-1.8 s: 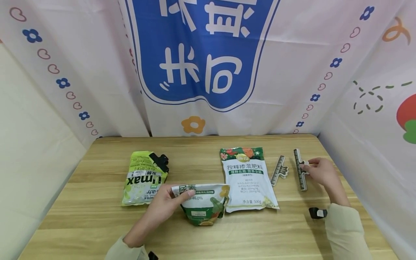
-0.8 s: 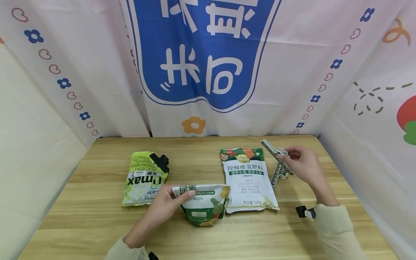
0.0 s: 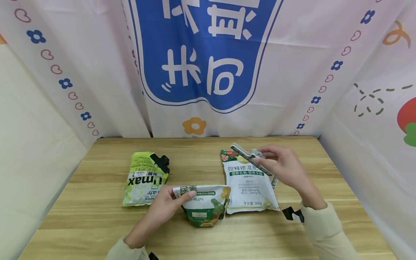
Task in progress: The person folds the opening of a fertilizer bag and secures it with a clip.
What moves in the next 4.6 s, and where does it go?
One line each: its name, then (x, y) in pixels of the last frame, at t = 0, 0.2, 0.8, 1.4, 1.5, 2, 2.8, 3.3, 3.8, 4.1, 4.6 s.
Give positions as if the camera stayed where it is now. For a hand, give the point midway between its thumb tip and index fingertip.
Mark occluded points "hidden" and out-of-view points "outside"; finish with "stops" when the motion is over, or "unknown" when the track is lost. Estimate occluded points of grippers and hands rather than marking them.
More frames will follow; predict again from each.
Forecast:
long silver metal clip: (252, 159) (248, 160) (232, 166) (219, 175) (216, 176) (206, 185) (202, 189) stops
right hand: (249, 156) (245, 157) (229, 165) (215, 176) (213, 178) (199, 184) (193, 187) (191, 187) (191, 184) (192, 182) (204, 175)

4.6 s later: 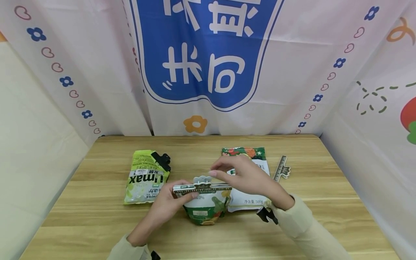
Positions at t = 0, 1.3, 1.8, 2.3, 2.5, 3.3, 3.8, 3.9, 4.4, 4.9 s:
long silver metal clip: (202, 187) (202, 186) (202, 187) (202, 186) (202, 187) (202, 188) (203, 184) (202, 182) (204, 170) (204, 165)
small green and white fertilizer bag: (205, 204) (204, 204) (204, 204) (204, 204) (204, 204) (204, 204) (204, 204) (204, 203) (204, 198) (204, 193)
left hand: (192, 191) (192, 192) (192, 192) (192, 190) (194, 193) (192, 205) (192, 205) (192, 205) (189, 203) (188, 193)
right hand: (205, 173) (207, 199) (207, 204) (207, 207) (207, 208) (207, 207) (208, 207) (207, 206) (207, 204) (212, 198)

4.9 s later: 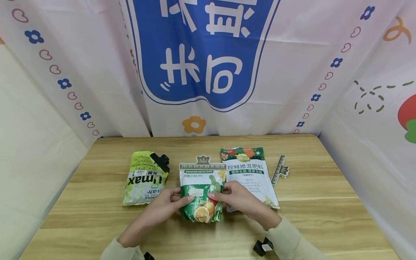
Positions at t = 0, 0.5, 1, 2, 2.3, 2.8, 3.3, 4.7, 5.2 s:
long silver metal clip: (203, 165) (202, 162) (200, 156) (196, 154) (195, 156) stops
small green and white fertilizer bag: (202, 194) (203, 187) (201, 180) (198, 174) (195, 177) (195, 178) (196, 178) (195, 178) (193, 175)
left hand: (187, 194) (186, 188) (183, 180) (181, 180) (180, 181) (179, 181) (180, 182) (176, 182) (177, 169)
right hand: (211, 198) (211, 191) (202, 182) (197, 176) (196, 178) (196, 178) (198, 177) (201, 174) (211, 167)

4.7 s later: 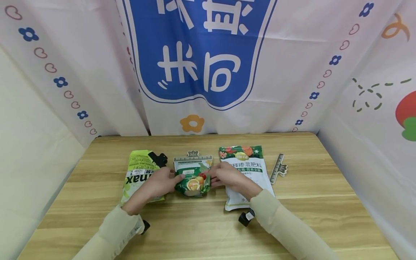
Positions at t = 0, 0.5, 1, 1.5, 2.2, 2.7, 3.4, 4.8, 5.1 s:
left hand: (174, 181) (175, 167) (186, 166) (200, 165) (212, 159) (217, 167) (226, 172) (227, 179) (222, 178)
right hand: (199, 173) (210, 166) (228, 160) (243, 161) (256, 159) (258, 161) (256, 169) (254, 171) (253, 169)

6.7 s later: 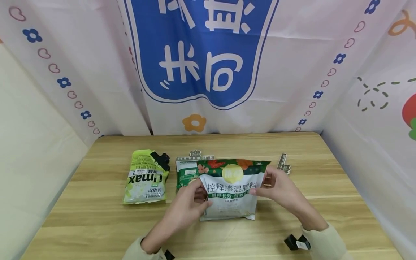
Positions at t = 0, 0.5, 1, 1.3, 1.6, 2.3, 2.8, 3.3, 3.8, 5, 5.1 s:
large white fertilizer bag with green floral top: (231, 191) (232, 197) (235, 201) (235, 199) (235, 197) (231, 196) (232, 197) (231, 197) (231, 198) stops
left hand: (206, 197) (208, 206) (209, 205) (212, 185) (205, 184) (206, 182) (206, 182) (206, 181) (207, 174) (213, 190) (215, 190)
right hand: (248, 187) (246, 176) (248, 181) (247, 179) (246, 176) (251, 181) (259, 180) (246, 171) (239, 185) (241, 190) (241, 190)

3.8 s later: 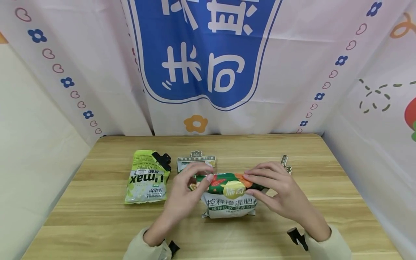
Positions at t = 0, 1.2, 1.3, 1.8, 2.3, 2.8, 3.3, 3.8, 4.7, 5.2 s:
left hand: (209, 174) (214, 190) (217, 190) (217, 189) (217, 189) (217, 189) (216, 191) stops
right hand: (240, 185) (242, 191) (242, 190) (244, 187) (244, 186) (243, 187) (243, 185) (260, 170) (283, 154) (282, 160)

